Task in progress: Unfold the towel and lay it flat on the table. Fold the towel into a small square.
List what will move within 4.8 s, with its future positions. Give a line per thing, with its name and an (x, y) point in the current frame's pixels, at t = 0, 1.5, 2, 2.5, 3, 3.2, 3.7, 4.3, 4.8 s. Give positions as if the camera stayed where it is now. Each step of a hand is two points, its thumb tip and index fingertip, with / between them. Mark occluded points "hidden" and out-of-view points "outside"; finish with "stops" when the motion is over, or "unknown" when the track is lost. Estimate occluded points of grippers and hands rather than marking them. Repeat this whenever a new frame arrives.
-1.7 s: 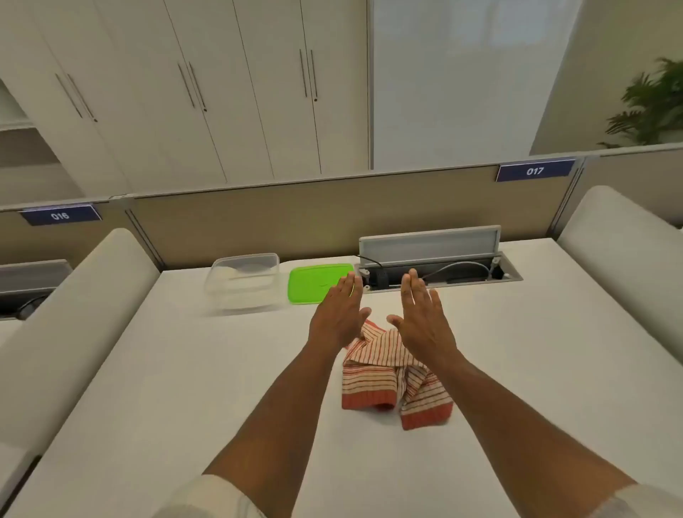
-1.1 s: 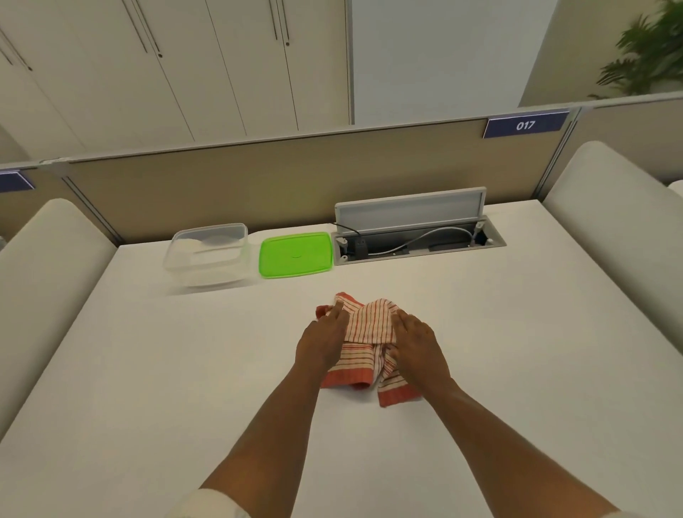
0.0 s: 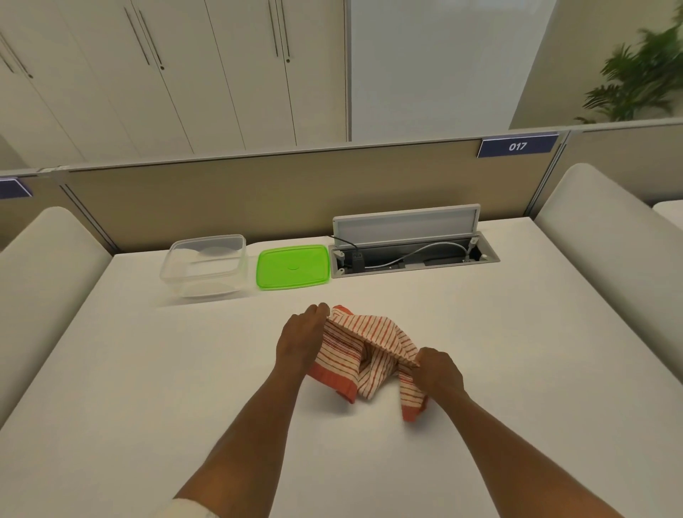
red and white striped towel: (368, 355) (362, 300) (360, 354) (360, 329) (359, 320) stops
left hand: (316, 322)/(323, 312) (246, 322)/(252, 311) (244, 361)/(252, 350) (268, 295)/(267, 286) (279, 287)/(277, 284) (274, 285)/(271, 288) (287, 299)/(276, 305) (281, 301)/(275, 301) (292, 276)/(284, 272)
right hand: (420, 368)/(419, 365) (490, 315)/(480, 311) (480, 371)/(481, 368) (451, 292)/(457, 298) (444, 284)/(448, 290) (435, 286)/(443, 282) (266, 357)/(277, 335) (277, 342)/(273, 336) (306, 323)/(306, 327)

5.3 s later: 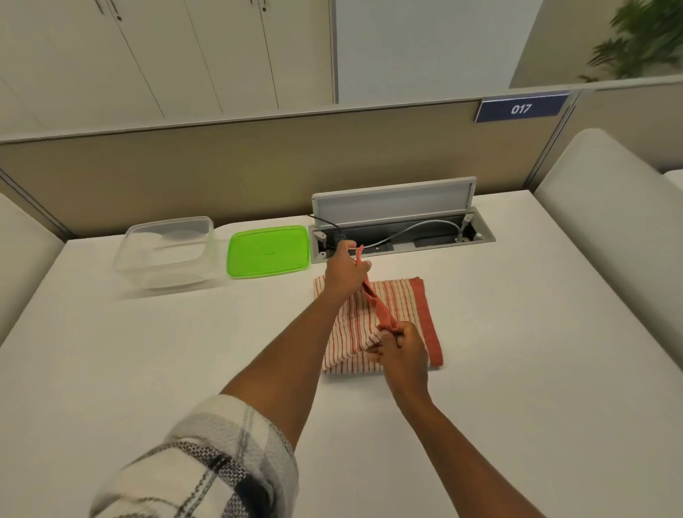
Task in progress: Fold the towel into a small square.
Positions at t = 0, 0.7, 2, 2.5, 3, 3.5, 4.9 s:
red and white striped towel: (376, 325) (388, 324) (386, 328) (384, 329) (381, 329) (382, 317) (381, 306)
left hand: (369, 263)/(355, 247) (413, 288)/(408, 276) (339, 379)/(345, 359) (337, 368)/(340, 358) (332, 353)/(331, 358) (344, 323)/(336, 319) (370, 297)/(368, 272)
right hand: (386, 327)/(384, 331) (436, 359)/(438, 363) (431, 370)/(425, 355) (435, 374)/(429, 361) (439, 362)/(433, 358) (432, 305)/(429, 309) (373, 297)/(375, 275)

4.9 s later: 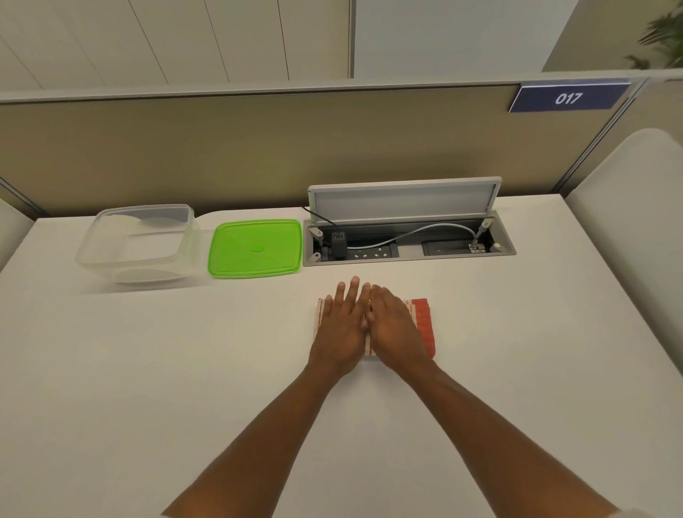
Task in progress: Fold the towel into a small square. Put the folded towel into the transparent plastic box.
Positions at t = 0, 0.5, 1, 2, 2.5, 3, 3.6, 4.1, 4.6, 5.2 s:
red and white striped towel: (376, 328) (371, 332) (374, 332) (374, 331) (368, 340) (343, 345) (248, 323) (162, 276) (141, 223) (149, 242)
left hand: (363, 318)/(364, 287) (364, 333)/(351, 297) (365, 334)/(352, 296) (328, 318)/(310, 321) (327, 334)/(320, 338) (293, 345)/(285, 344) (179, 331)/(173, 332) (88, 269)/(87, 265) (77, 211)/(74, 208) (97, 221)/(91, 223)
right hand: (367, 316)/(372, 289) (373, 331)/(388, 300) (384, 329)/(401, 295) (425, 326)/(447, 323) (410, 343)/(424, 343) (388, 350)/(391, 346) (290, 317)/(301, 309) (197, 267)/(208, 255) (167, 212)/(178, 203) (164, 220)/(177, 216)

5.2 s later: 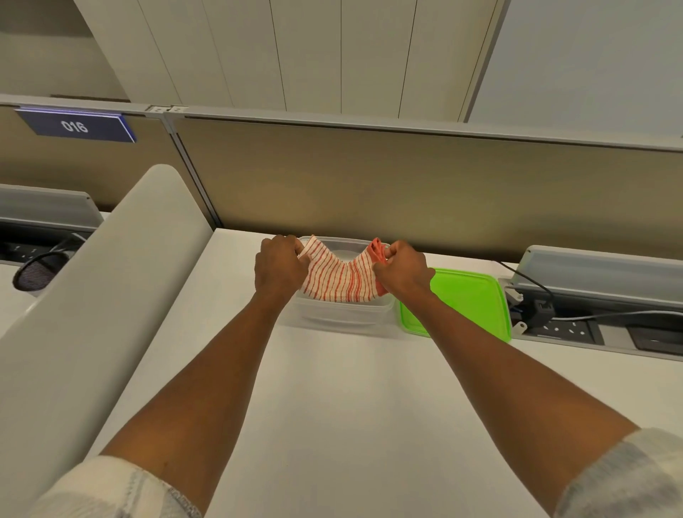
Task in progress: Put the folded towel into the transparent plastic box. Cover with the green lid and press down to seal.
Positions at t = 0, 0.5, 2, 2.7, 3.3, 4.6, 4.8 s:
green plastic lid: (457, 303) (457, 303) (457, 303) (456, 311) (494, 313) (352, 281) (349, 279)
left hand: (309, 252)/(298, 252) (306, 262)/(296, 255) (393, 312)/(411, 306) (427, 345)/(436, 342) (453, 327)/(468, 325) (305, 277)/(292, 259) (301, 274)/(290, 260)
right hand: (378, 261)/(387, 258) (381, 269)/(388, 258) (457, 305)/(455, 295) (526, 361)/(508, 343) (558, 343)/(564, 342) (401, 283)/(410, 259) (396, 278)/(405, 256)

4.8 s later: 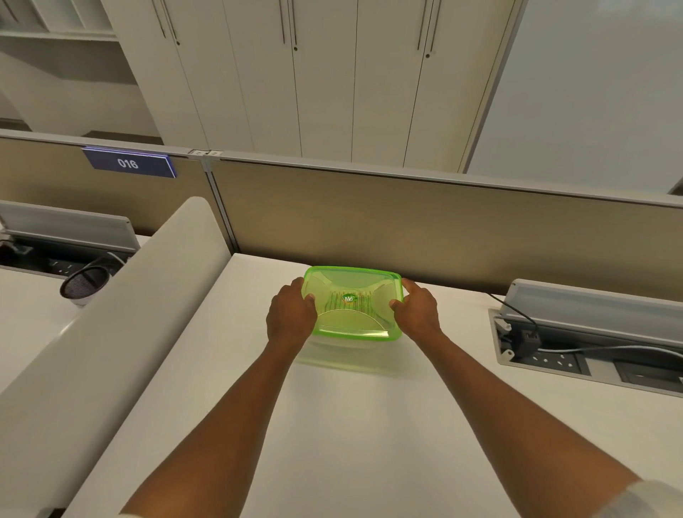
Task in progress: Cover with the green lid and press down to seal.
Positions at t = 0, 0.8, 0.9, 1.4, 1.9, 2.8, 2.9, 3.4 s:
left hand: (308, 295)/(299, 282) (306, 289)/(300, 276) (306, 290)/(300, 274) (309, 290)/(307, 269) (308, 291)/(306, 267) (315, 290)/(305, 268) (318, 290)/(306, 268) (349, 298)/(341, 272)
right hand: (393, 302)/(401, 283) (392, 301)/(394, 286) (393, 301)/(396, 280) (392, 309)/(393, 275) (392, 311)/(393, 277) (395, 312)/(395, 279) (393, 311)/(395, 281) (357, 296)/(368, 276)

